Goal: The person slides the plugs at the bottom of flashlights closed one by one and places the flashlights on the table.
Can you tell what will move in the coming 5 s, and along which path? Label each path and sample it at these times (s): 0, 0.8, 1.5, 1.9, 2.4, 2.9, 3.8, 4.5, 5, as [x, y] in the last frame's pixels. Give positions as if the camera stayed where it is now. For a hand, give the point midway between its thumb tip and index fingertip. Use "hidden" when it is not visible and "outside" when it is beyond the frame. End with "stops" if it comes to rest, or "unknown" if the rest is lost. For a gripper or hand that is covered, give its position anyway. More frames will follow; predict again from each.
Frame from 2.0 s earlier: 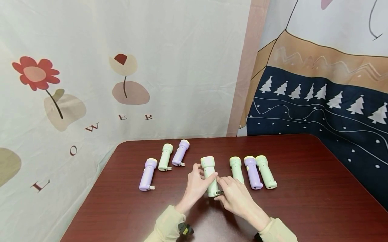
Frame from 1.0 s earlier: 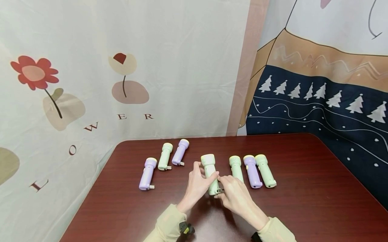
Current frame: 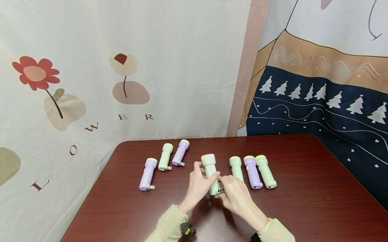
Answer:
light green flashlight: [212, 175] [211, 175] [211, 175] [211, 175] [212, 175] [211, 176] [212, 177] [214, 179] [222, 179]
left hand: [206, 171] [206, 172] [206, 172] [207, 171] [207, 172] [206, 172] [206, 172] [210, 174] [218, 174]
right hand: [213, 191] [213, 190] [213, 190] [213, 190] [212, 190] [212, 191] [210, 191] [224, 183] [228, 184]

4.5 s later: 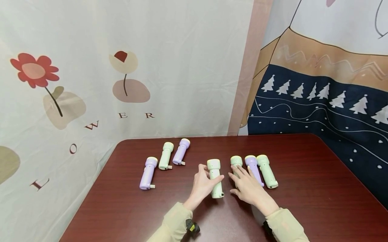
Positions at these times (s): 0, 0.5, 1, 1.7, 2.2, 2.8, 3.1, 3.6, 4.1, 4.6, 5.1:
light green flashlight: [215, 179] [223, 179] [227, 178] [226, 175] [229, 173] [230, 173] [230, 173] [229, 173] [223, 173] [230, 173] [230, 173]
left hand: [211, 174] [219, 174] [221, 171] [223, 170] [223, 166] [224, 165] [224, 167] [220, 173] [215, 175] [208, 171] [173, 163]
right hand: [225, 183] [229, 183] [232, 183] [232, 183] [233, 184] stops

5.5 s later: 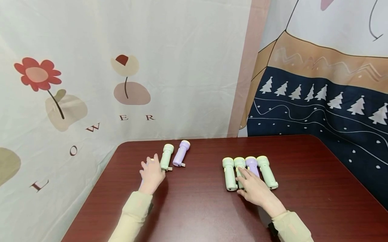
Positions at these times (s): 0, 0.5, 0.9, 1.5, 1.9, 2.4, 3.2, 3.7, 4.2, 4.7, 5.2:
purple flashlight: [148, 175] [148, 175] [149, 174] [149, 175] [150, 175] [155, 172] [168, 168] [179, 167] [189, 166] [196, 166] [203, 169]
left hand: [153, 164] [146, 166] [144, 171] [144, 172] [144, 173] [149, 168] [162, 164] [173, 162] [183, 162] [190, 162] [197, 164]
right hand: [233, 187] [233, 183] [236, 181] [236, 181] [236, 182] [236, 181] [236, 176] [234, 173] [231, 172] [228, 172] [222, 175]

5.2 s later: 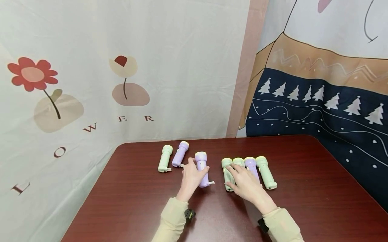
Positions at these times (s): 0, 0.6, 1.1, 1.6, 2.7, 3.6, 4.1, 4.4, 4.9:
purple flashlight: [202, 169] [209, 170] [211, 169] [212, 170] stops
left hand: [197, 165] [203, 166] [206, 166] [207, 166] stops
right hand: [221, 176] [217, 180] stops

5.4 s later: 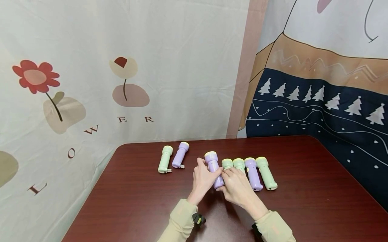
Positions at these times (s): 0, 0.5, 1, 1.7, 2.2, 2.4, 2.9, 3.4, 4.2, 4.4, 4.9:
left hand: [209, 166] [209, 166] [207, 167] [206, 169] [208, 168] [209, 168] [211, 168] [212, 170] [199, 158] [193, 152] [180, 151]
right hand: [214, 182] [213, 182] [212, 183] [216, 187] [220, 186] stops

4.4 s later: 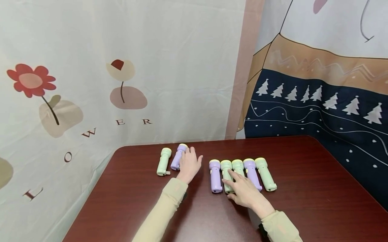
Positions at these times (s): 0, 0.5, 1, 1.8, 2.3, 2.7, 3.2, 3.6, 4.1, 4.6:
purple flashlight: [179, 157] [179, 157] [179, 157] [180, 160] [179, 162] [181, 164] [188, 165] [195, 167] [201, 169] [205, 169]
left hand: [192, 154] [178, 153] [174, 155] [175, 158] [174, 161] [176, 162] [183, 163] [190, 165] [196, 167] [200, 168]
right hand: [221, 189] [221, 189] [220, 189] [218, 186] [217, 183] [216, 180] [216, 178] [215, 179] [212, 180] [210, 180]

